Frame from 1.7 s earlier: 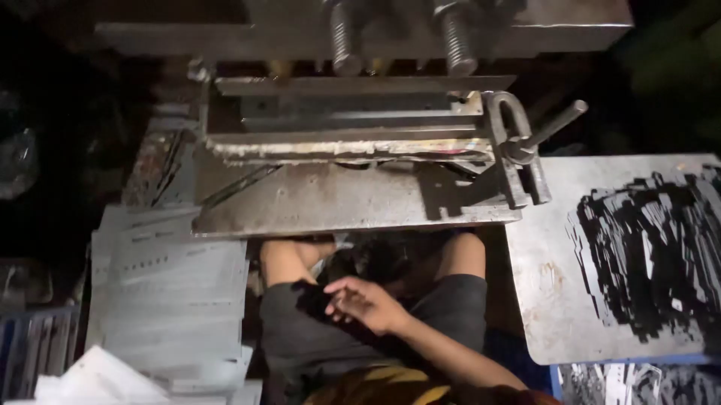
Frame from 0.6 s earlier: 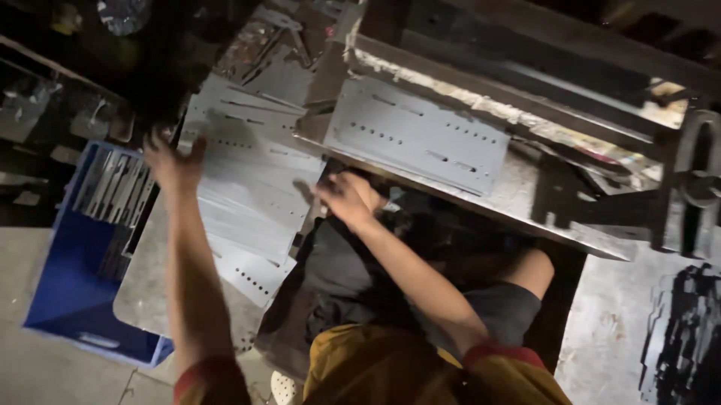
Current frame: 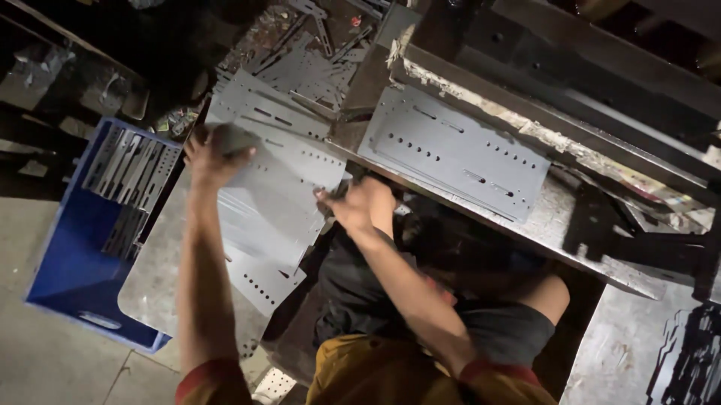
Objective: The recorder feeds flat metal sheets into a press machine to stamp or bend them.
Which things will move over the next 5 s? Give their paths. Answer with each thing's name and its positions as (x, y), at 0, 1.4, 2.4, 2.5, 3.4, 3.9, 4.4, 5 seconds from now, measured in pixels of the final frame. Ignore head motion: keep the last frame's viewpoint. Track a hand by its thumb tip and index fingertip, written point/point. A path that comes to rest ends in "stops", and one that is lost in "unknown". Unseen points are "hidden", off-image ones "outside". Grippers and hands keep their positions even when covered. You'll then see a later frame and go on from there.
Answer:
stack of perforated metal sheets: (268, 202) (245, 219) (242, 239) (249, 251) (265, 263) (462, 159) (458, 152) (458, 152)
perforated metal sheet: (259, 278) (259, 278) (259, 278) (259, 278) (259, 278) (259, 278) (276, 268) (272, 258)
left hand: (250, 150)/(225, 121) (236, 234)/(234, 237) (240, 254)/(230, 247) (241, 263)/(231, 255) (288, 280)/(279, 263) (427, 228)/(419, 208) (271, 275)/(222, 278) (284, 266)/(274, 257)
right hand: (320, 193)/(334, 190) (255, 227)/(270, 180) (276, 231)/(284, 187) (277, 243)/(284, 198) (309, 266)/(301, 214) (471, 222)/(476, 149) (436, 233)/(448, 163) (304, 263)/(308, 222)

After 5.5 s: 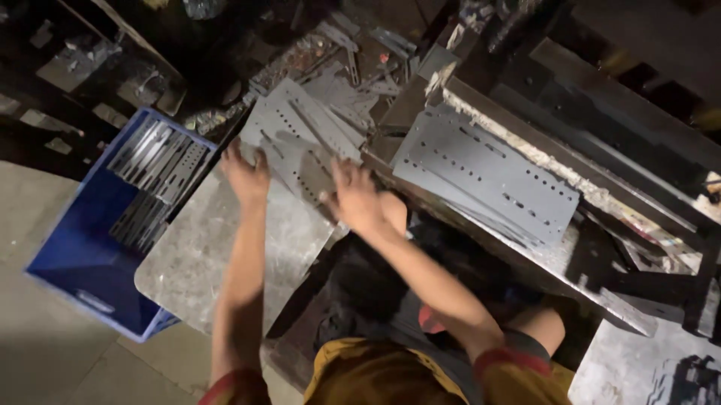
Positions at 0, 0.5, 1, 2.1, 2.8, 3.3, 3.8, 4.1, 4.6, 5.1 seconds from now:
small stack of perforated metal sheets: (318, 126) (298, 123) (280, 129) (545, 171) (532, 176) stops
perforated metal sheet: hidden hidden hidden hidden (551, 185) (551, 185) (492, 164) (550, 198) (517, 132) (589, 128)
left hand: (253, 151)/(235, 138) (275, 107)/(241, 90) (240, 124)/(224, 97) (291, 258)/(274, 217) (307, 265)/(290, 226) (446, 229)/(444, 172) (367, 198)/(354, 174) (461, 183)/(458, 173) (458, 180)/(443, 169) (578, 165)/(618, 153)
right hand: (320, 200)/(334, 161) (320, 186)/(333, 152) (309, 214)/(324, 167) (458, 230)/(490, 176) (445, 309)/(450, 286) (427, 321)/(425, 304) (461, 324)/(459, 310) (470, 320)/(470, 305) (462, 322)/(461, 306) (464, 323)/(461, 307)

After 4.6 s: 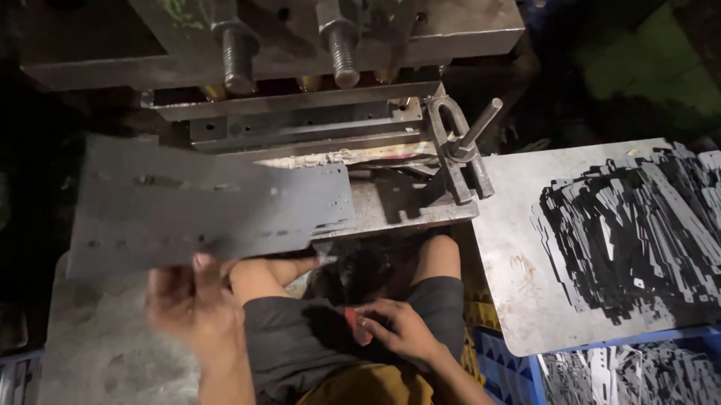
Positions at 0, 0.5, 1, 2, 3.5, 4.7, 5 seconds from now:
perforated metal sheet: (191, 208) (292, 138) (321, 125) (321, 125) (401, 295) (300, 140) (325, 128)
perforated metal sheet: hidden (263, 208) (263, 208) (264, 206) (319, 126) (362, 235) (381, 306)
left hand: (218, 254)/(210, 250) (323, 158)/(333, 134) (336, 205)/(337, 169) (288, 221)/(298, 205) (384, 273)/(403, 264) (283, 157)/(295, 149) (350, 193)/(361, 192)
right hand: (365, 323)/(359, 311) (363, 324)/(356, 312) (362, 325)/(356, 314) (350, 328)/(341, 318) (439, 263)/(422, 267) (427, 235)/(419, 264) (450, 297)/(440, 311)

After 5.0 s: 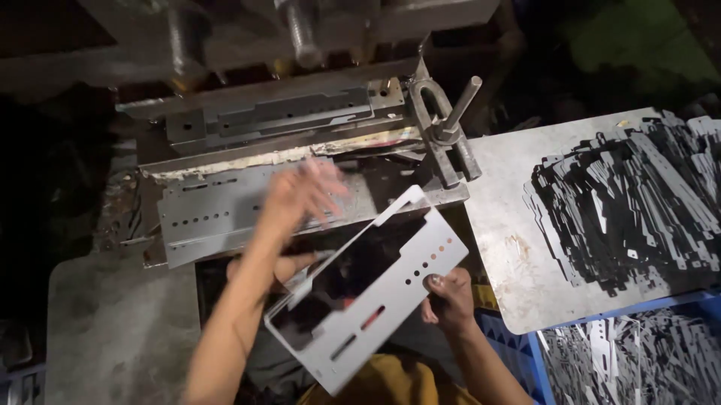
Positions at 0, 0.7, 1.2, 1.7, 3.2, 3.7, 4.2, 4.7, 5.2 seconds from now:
perforated metal sheet: (293, 115) (283, 126) (498, 256) (534, 255) stops
perforated metal sheet: (366, 290) (233, 223) (275, 117) (275, 117) (275, 117) hidden hidden hidden hidden
perforated metal sheet: (248, 210) (248, 210) (248, 210) (235, 210) (292, 119) (286, 124) (384, 286) (383, 285) (270, 205)
perforated metal sheet: hidden hidden hidden hidden (248, 196) (196, 239) (289, 126) (293, 120) (333, 154)
left hand: (326, 180)/(338, 178) (211, 264)/(207, 231) (262, 120)/(280, 126) (234, 253)/(243, 207) (270, 236)/(265, 195) (184, 279)/(184, 282) (276, 135)/(298, 147) (331, 271)/(356, 246) (210, 214)/(224, 181)
right hand: (436, 275)/(427, 290) (344, 116)/(327, 131) (558, 297)/(534, 300) (472, 289)/(464, 289) (501, 292)/(491, 283) (330, 132)/(317, 131) (460, 277)/(442, 288) (400, 215)/(393, 214) (379, 157)/(369, 175)

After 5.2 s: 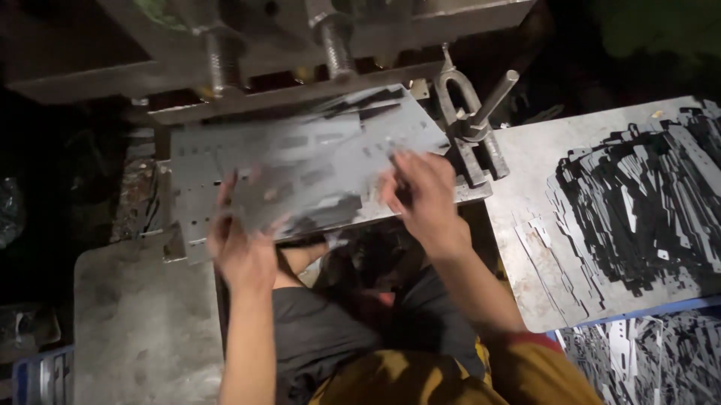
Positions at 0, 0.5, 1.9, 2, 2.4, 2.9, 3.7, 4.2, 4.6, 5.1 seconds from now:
perforated metal sheet: (287, 200) (558, 262) (558, 262) (558, 262) (558, 262) hidden hidden hidden hidden hidden
perforated metal sheet: (355, 152) (405, 282) (324, 119) (324, 119) (304, 119) (496, 241) (547, 262) stops
perforated metal sheet: (275, 200) (275, 200) (285, 196) (273, 194) (260, 200) (235, 206) (206, 161) (303, 114) (316, 116) (316, 116)
perforated metal sheet: hidden hidden hidden hidden hidden hidden hidden (271, 205) (271, 205) (289, 210)
left hand: (227, 207)/(242, 174) (377, 227)/(395, 219) (293, 234)/(307, 204) (265, 227)/(284, 199) (274, 218)/(259, 195) (240, 224)/(236, 196) (246, 212)/(237, 219) (288, 123)/(297, 138) (294, 231)/(294, 182) (327, 242)/(326, 199)
right hand: (402, 156)/(389, 174) (471, 265)/(462, 272) (527, 292)/(510, 280) (474, 257)/(467, 248) (367, 118)/(352, 113) (545, 271)/(522, 271) (439, 266)/(433, 257) (429, 275)/(421, 268) (430, 273)/(423, 268) (423, 273)/(415, 268)

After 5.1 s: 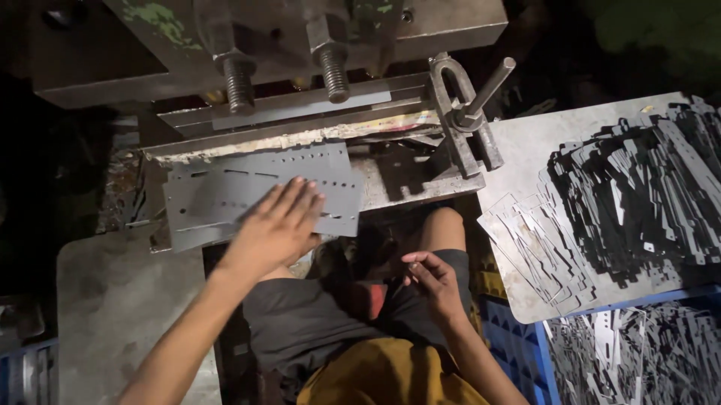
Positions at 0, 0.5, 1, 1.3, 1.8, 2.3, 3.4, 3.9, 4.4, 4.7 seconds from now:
perforated metal sheet: (302, 108) (302, 109) (371, 299) (381, 280) (257, 231) (270, 113) (337, 108) (525, 253) (533, 241) (533, 241)
perforated metal sheet: (274, 202) (244, 188) (299, 101) (299, 101) (299, 101) (359, 202) (246, 173) (298, 97) stops
left hand: (315, 235)/(313, 191) (224, 233)/(219, 245) (320, 156)/(343, 171) (333, 264)/(355, 234) (227, 268)/(222, 232) (260, 146)/(269, 133) (246, 208)/(239, 174) (298, 173)/(283, 151) (255, 214)/(262, 185) (267, 219)/(256, 166)
right hand: (413, 265)/(405, 260) (354, 111)/(342, 126) (440, 280)/(423, 288) (402, 219)/(392, 222) (376, 170)/(365, 167) (421, 199)/(415, 220) (386, 144)/(382, 151) (561, 288)/(543, 295) (397, 216)/(390, 209) (382, 233)/(372, 227)

